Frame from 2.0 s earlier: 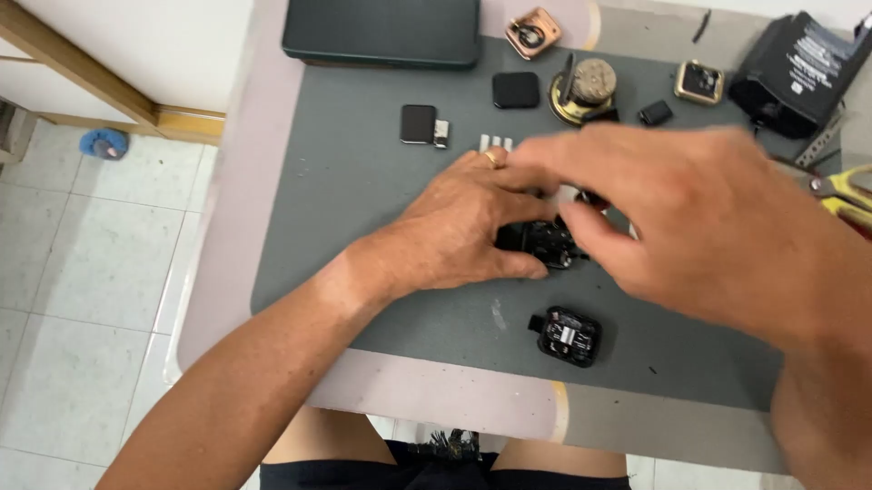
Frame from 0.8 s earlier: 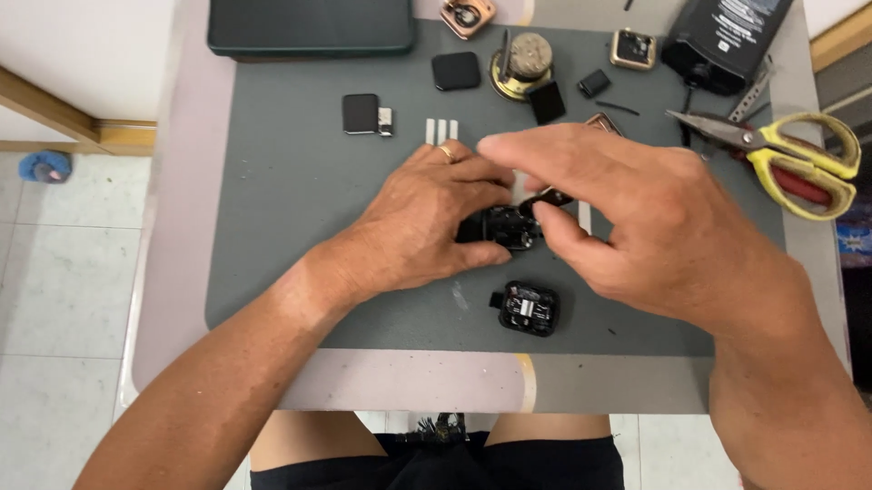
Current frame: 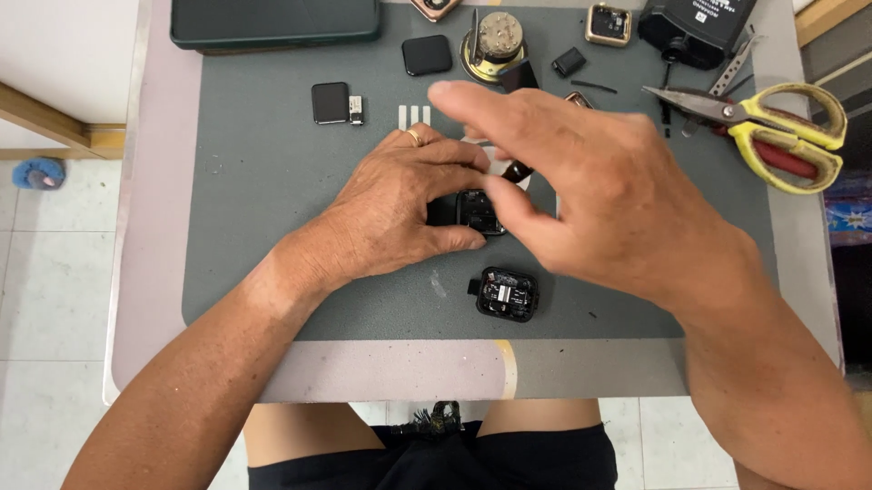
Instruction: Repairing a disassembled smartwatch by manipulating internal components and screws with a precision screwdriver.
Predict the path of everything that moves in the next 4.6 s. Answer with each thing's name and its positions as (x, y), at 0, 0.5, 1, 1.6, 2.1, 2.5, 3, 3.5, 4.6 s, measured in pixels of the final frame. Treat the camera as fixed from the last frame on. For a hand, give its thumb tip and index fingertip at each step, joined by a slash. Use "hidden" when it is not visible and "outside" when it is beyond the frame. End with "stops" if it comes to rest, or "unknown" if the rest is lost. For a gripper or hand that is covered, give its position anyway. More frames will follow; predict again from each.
black precision screwdriver: (516, 171) (517, 175) (508, 178) (519, 165) (535, 171) (537, 174) (534, 187) (529, 188) (508, 193)
left hand: (480, 248)/(493, 190) (480, 250)/(490, 190) (482, 249)/(494, 188) (474, 252)/(490, 189) (470, 244)/(475, 174) (459, 230)/(485, 157) (481, 230)/(480, 168) (480, 231)/(477, 176) (480, 224)/(469, 175)
right hand: (505, 163)/(446, 100) (490, 147)/(458, 116) (515, 179)/(438, 119) (523, 160)/(461, 101) (505, 157)/(483, 124) (512, 155)/(486, 122) (494, 171)/(491, 152) (504, 179)/(471, 147) (501, 175)/(452, 156)

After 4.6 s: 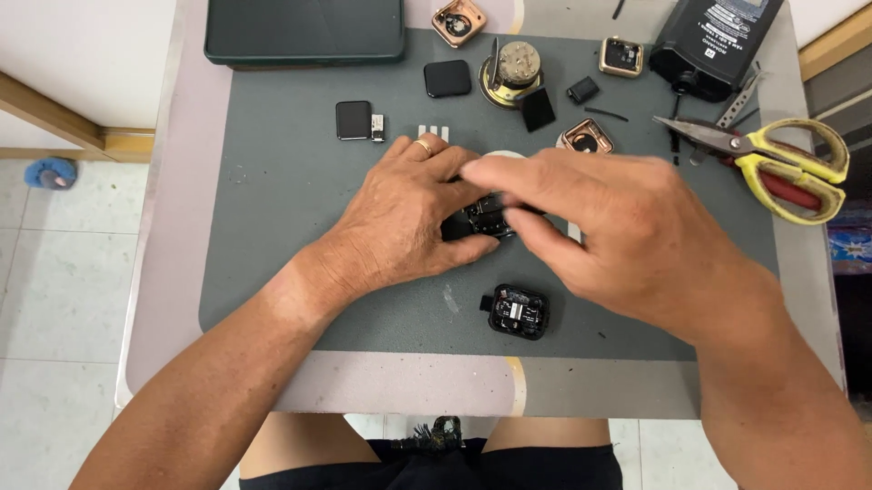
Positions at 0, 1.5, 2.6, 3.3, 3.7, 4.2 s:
black opened smartwatch body: (477, 219) (479, 219) (451, 213) (431, 231) (445, 225) (464, 218)
left hand: (492, 239)/(483, 191) (491, 238)/(479, 197) (489, 225)/(487, 185) (470, 237)/(473, 182) (466, 241)/(469, 190) (491, 233)/(488, 196)
right hand: (519, 193)/(474, 173) (523, 201)/(473, 165) (516, 199)/(454, 190) (561, 177)/(544, 196) (550, 197)/(521, 191) (524, 179)/(482, 167)

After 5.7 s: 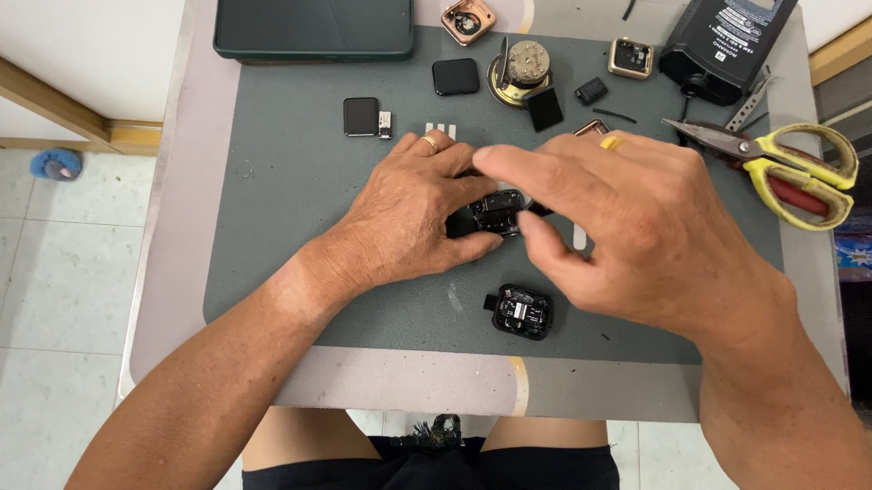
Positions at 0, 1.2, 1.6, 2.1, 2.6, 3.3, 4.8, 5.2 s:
black precision screwdriver: (537, 208) (504, 205) (512, 219) (536, 208) (503, 209) hidden hidden hidden
black opened smartwatch body: (488, 215) (483, 218) (486, 220) (486, 215) (476, 218) (460, 224) hidden hidden
left hand: (497, 239)/(491, 189) (496, 240)/(490, 193) (497, 240)/(484, 200) (495, 237)/(490, 190) (498, 235)/(489, 195) (495, 234)/(490, 186) (470, 222)/(484, 179) (473, 211)/(484, 194)
right hand: (548, 188)/(492, 160) (518, 195)/(483, 178) (540, 209)/(478, 192) (525, 185)/(508, 182) (519, 190)/(493, 186) (527, 207)/(473, 195) (555, 194)/(487, 193) (547, 200)/(474, 200)

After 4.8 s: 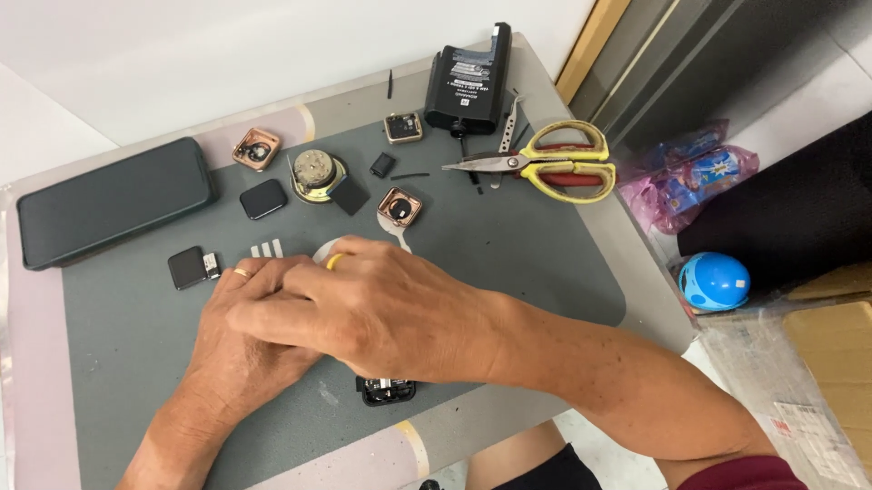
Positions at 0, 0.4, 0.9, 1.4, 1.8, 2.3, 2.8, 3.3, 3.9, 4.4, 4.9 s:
black precision screwdriver: hidden hidden hidden hidden hidden hidden (289, 324) (289, 308) (292, 307) (305, 313) (303, 314)
black opened smartwatch body: hidden hidden hidden hidden (301, 318) (314, 307) stops
left hand: (319, 314)/(315, 274) (317, 305)/(320, 286) (313, 307)/(323, 291) (335, 311)/(326, 284) (322, 315)/(323, 290) (333, 319)/(321, 285) (335, 321)/(324, 283) stops
right hand: (323, 287)/(250, 319) (325, 292)/(238, 331) (330, 287)/(261, 319) (307, 295)/(251, 328) (285, 282)/(252, 310) (296, 284)/(249, 308) (311, 288)/(252, 314) (293, 293)/(270, 302) (301, 288)/(268, 299) (320, 288)/(248, 305) (313, 291)/(244, 300)

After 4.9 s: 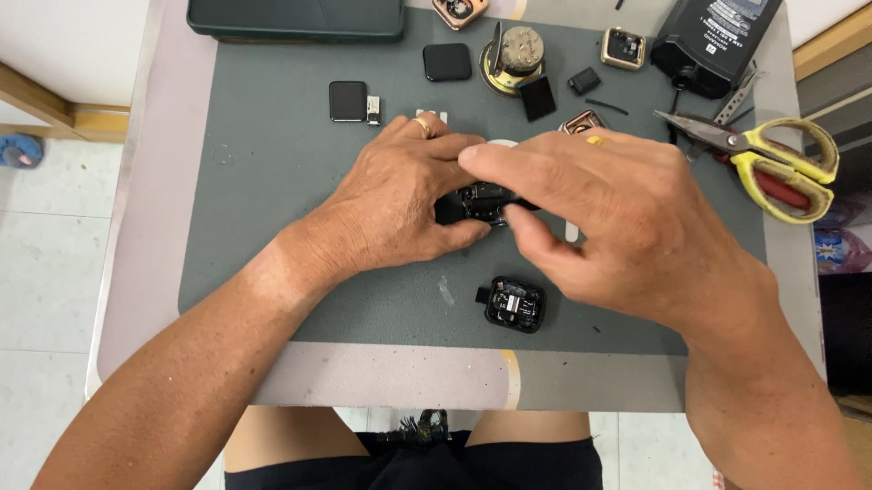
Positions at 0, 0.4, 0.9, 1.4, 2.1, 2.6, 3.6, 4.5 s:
black precision screwdriver: (520, 203) (502, 193) (499, 196) (502, 217) (503, 194) hidden hidden (505, 213)
black opened smartwatch body: (473, 204) (473, 205) (470, 206) (471, 212) (468, 206) (448, 217) (464, 213) (477, 211)
left hand: (481, 225)/(492, 176) (484, 224)/(490, 174) (481, 225)/(490, 176) (485, 223)/(475, 190) (481, 229)/(492, 172) (483, 210)/(497, 177) (488, 226)/(507, 184) (485, 228)/(480, 191)
right hand: (528, 183)/(480, 158) (519, 166)/(488, 160) (504, 176)/(487, 160) (493, 206)/(472, 187) (519, 169)/(494, 179) (528, 190)/(479, 186) (535, 173)/(510, 135) (535, 201)/(467, 183)

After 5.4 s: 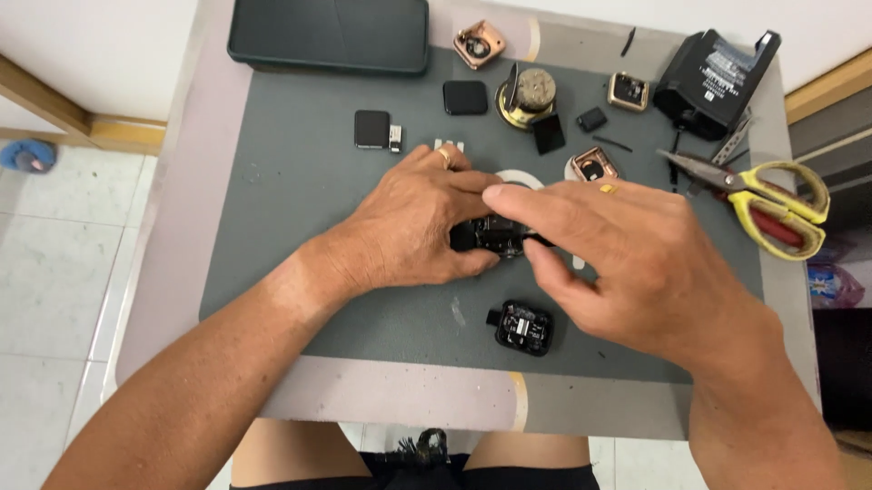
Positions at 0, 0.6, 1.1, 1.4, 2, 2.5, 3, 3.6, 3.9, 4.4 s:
black precision screwdriver: (535, 238) (537, 236) (567, 230) hidden hidden hidden hidden (724, 54) (639, 71) (632, 75)
right hand: (549, 224)/(503, 201) (544, 219)/(505, 198) (527, 220)/(525, 191) (556, 240)/(617, 169) (610, 217)/(687, 163) (479, 250)/(527, 210) (439, 327)/(493, 284) (726, 29)/outside (654, 52)/(703, 10) (645, 57)/(690, 14)

